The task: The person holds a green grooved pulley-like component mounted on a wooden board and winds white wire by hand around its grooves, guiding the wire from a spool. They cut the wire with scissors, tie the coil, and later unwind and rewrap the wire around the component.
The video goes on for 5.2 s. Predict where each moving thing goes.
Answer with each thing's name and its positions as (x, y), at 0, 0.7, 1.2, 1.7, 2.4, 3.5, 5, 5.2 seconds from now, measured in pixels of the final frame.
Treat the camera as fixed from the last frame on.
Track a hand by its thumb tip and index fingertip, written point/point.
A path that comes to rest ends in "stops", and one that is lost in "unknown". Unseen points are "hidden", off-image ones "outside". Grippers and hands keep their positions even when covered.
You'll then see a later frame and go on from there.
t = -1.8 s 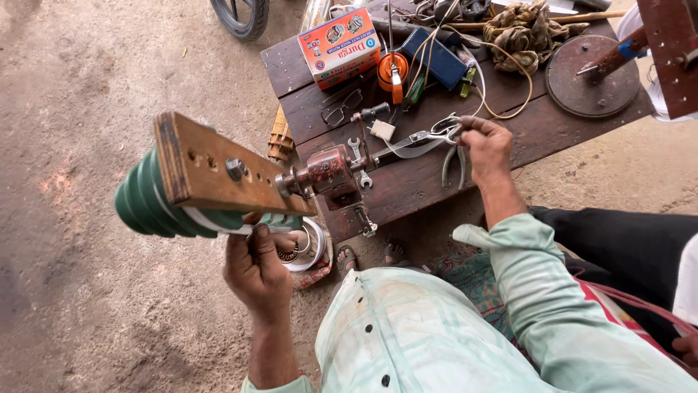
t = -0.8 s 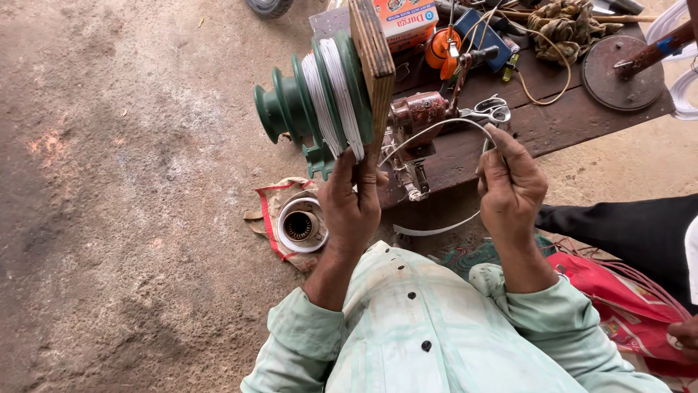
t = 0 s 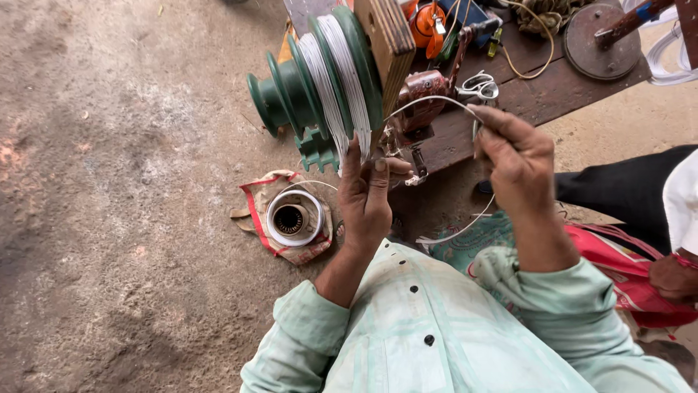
green stepped pulley wound with white wire: (314, 79) (315, 77) (312, 80) (313, 81) (311, 83) (304, 82) (300, 87) (300, 87)
wooden board with holes: (390, 46) (390, 36) (386, 39) (387, 38) (381, 38) (369, 38) (366, 54) (365, 54)
length of white wire: (442, 98) (438, 99) (418, 111) (383, 132) (437, 232) (436, 217) (371, 153) (370, 152)
left hand: (379, 165)/(359, 133) (369, 169)/(360, 133) (332, 165)/(368, 136) (352, 162)/(366, 139) (368, 161)/(356, 133) (351, 164)/(366, 151) (358, 159)/(352, 137) (361, 156)/(354, 140)
right hand: (485, 131)/(473, 111) (472, 139)/(467, 116) (466, 128)/(447, 113) (395, 159)/(393, 129) (394, 167)/(376, 138) (372, 156)/(370, 146) (381, 160)/(376, 163) (384, 170)/(383, 164)

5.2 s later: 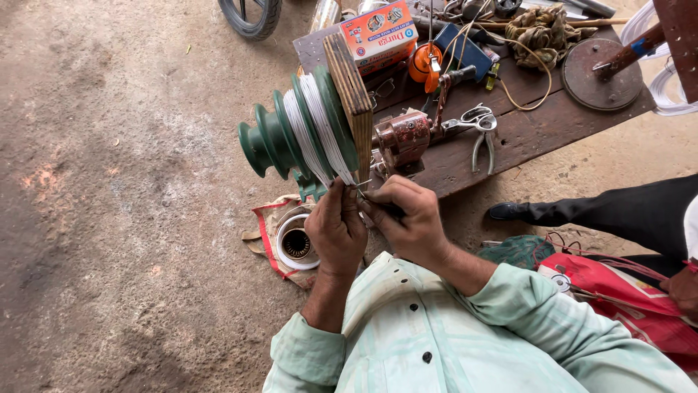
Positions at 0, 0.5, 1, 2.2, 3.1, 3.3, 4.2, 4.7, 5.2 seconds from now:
wooden board with holes: (350, 100) (350, 99) (348, 99) (339, 110) (354, 108) stops
length of white wire: (362, 184) (419, 261) (358, 187) (503, 191) (489, 154) (468, 209) (439, 313) (447, 303) (446, 283)
silver scissors: (469, 120) (469, 120) (469, 120) (469, 120) (449, 133) (451, 133) (419, 213) (400, 199) (396, 195)
left hand: (350, 190)/(342, 175) (346, 193)/(345, 176) (345, 193)/(347, 178) (353, 216)/(337, 197) (386, 188)/(396, 187) (380, 216)/(385, 207) (347, 234)/(342, 224) (347, 232)/(344, 219) (339, 224)/(339, 223)
right hand: (370, 203)/(369, 197) (368, 188)/(378, 179) (374, 202)/(364, 182) (433, 165)/(441, 163) (475, 131)/(466, 125) (482, 132)/(475, 127) (466, 242)/(443, 224) (446, 221)/(423, 211) (431, 221)/(414, 201)

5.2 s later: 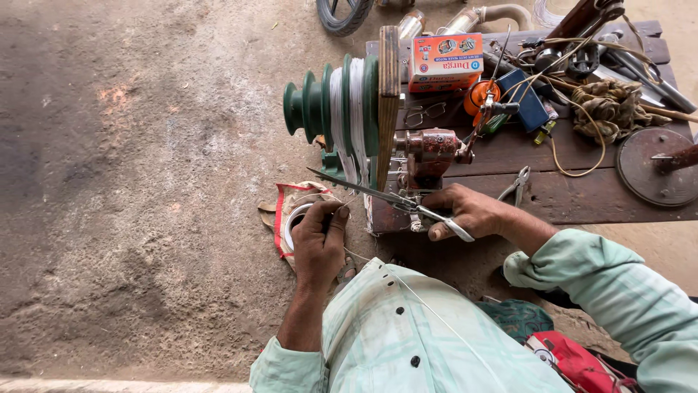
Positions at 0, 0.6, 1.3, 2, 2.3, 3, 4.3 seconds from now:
green stepped pulley wound with white wire: (332, 106) (332, 106) (332, 106) (332, 106) (332, 106) (325, 100) (328, 121)
length of white wire: (425, 306) (443, 247) (502, 208) (530, 143) (496, 194) stops
silver scissors: (406, 204) (520, 201) (531, 169) stops
small steel wrench: hidden hidden hidden hidden hidden (434, 182) (456, 215)
left hand: (344, 210)/(344, 209) (308, 255)/(313, 249) (436, 243)/(439, 240) (323, 204)/(324, 197) (341, 201)/(332, 175) (342, 205)/(329, 154) (305, 147)/(327, 114)
right hand: (430, 239)/(423, 218) (494, 227)/(500, 235) (518, 200)/(518, 191) (511, 160)/(503, 161) (491, 141)/(500, 135) (425, 182)/(436, 181) (439, 225)/(452, 225)

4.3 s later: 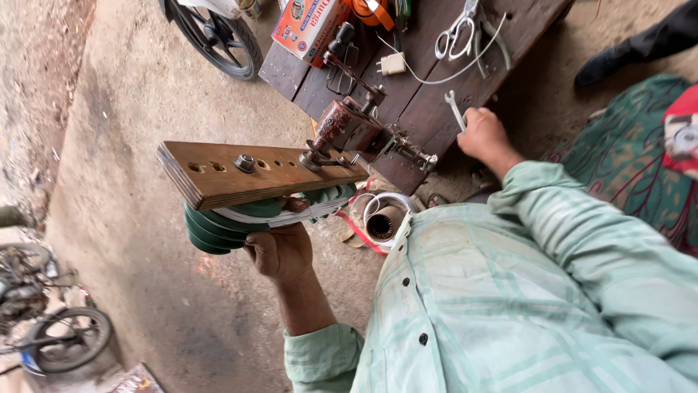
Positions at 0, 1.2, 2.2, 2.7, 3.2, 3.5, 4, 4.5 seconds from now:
green stepped pulley wound with white wire: (224, 224) (211, 226) (205, 224) (197, 226) (190, 233) (200, 222) (203, 219) (204, 217)
small steel wrench: (455, 109) (262, 181) (241, 184) (280, 173) (481, 57) (445, 103) (420, 77) (420, 77)
metal nut: (245, 164) (245, 165) (227, 167) (242, 163) (249, 161) (249, 161) (249, 161) (250, 155)
left hand: (251, 238)/(245, 194) (280, 219)/(250, 194) (279, 213)/(261, 190) (283, 215)/(256, 189) (282, 215)/(250, 190) (280, 218)/(254, 192) (252, 231)/(238, 190) (256, 228)/(244, 188)
right hand: (451, 133)/(462, 120) (306, 223)/(297, 205) (232, 180)/(245, 164) (303, 194)/(311, 189) (472, 85)/(486, 89) (453, 97)/(464, 89) (273, 137)/(284, 126) (253, 155)/(260, 153)

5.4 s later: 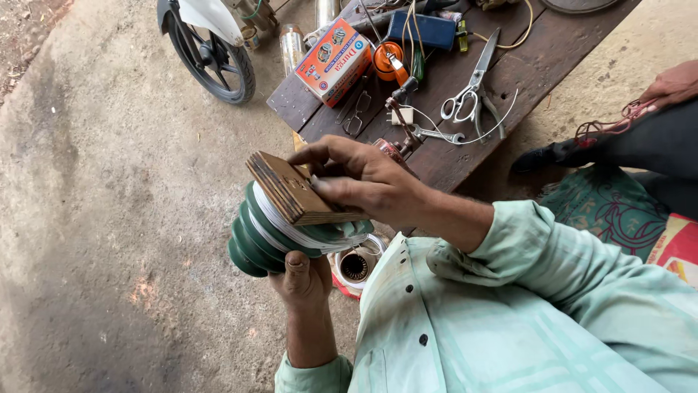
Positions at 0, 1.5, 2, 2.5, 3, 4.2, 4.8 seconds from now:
green stepped pulley wound with white wire: (265, 235) (269, 229) (266, 230) (267, 229) (272, 225) (252, 273) (261, 268)
wooden board with holes: (294, 192) (294, 192) (294, 192) (294, 192) (294, 192) (294, 192) (312, 174)
metal nut: (312, 177) (314, 182) (315, 185) (318, 180) (319, 173) (326, 189) hidden
left hand: (294, 258)/(285, 212) (295, 252)/(282, 216) (289, 252)/(275, 212) (271, 266)/(276, 219) (256, 244)/(273, 210) (240, 291)/(243, 259) (279, 265)/(262, 255)
right hand: (314, 187)/(290, 163) (328, 174)/(305, 163) (322, 191)/(303, 179) (327, 185)/(313, 172) (325, 172)/(329, 160) (328, 193)/(314, 181) (353, 180)/(332, 161)

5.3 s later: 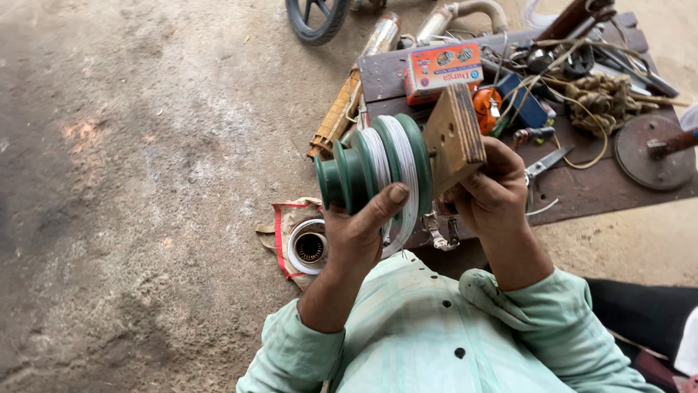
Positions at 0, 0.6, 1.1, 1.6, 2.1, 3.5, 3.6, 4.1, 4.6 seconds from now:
wooden board with holes: (456, 136) (425, 151) stops
metal nut: hidden (447, 149) (441, 157) (457, 164) (471, 161) (450, 157) (450, 159) (450, 157) (450, 151)
left hand: (399, 191)/(386, 162) (379, 180)/(371, 149) (387, 204)/(378, 173) (400, 206)/(391, 182) (398, 208)/(384, 176) (396, 215)/(382, 178) (395, 215)/(381, 178) (396, 215)/(381, 180) (396, 213)/(377, 175)
right hand: (472, 169)/(466, 144) (464, 149)/(457, 139) (446, 166)/(441, 144) (479, 157)/(480, 134) (483, 165)/(466, 154) (451, 168)/(462, 145) (452, 171)/(463, 150) (451, 169)/(459, 146) (458, 146)/(455, 164)

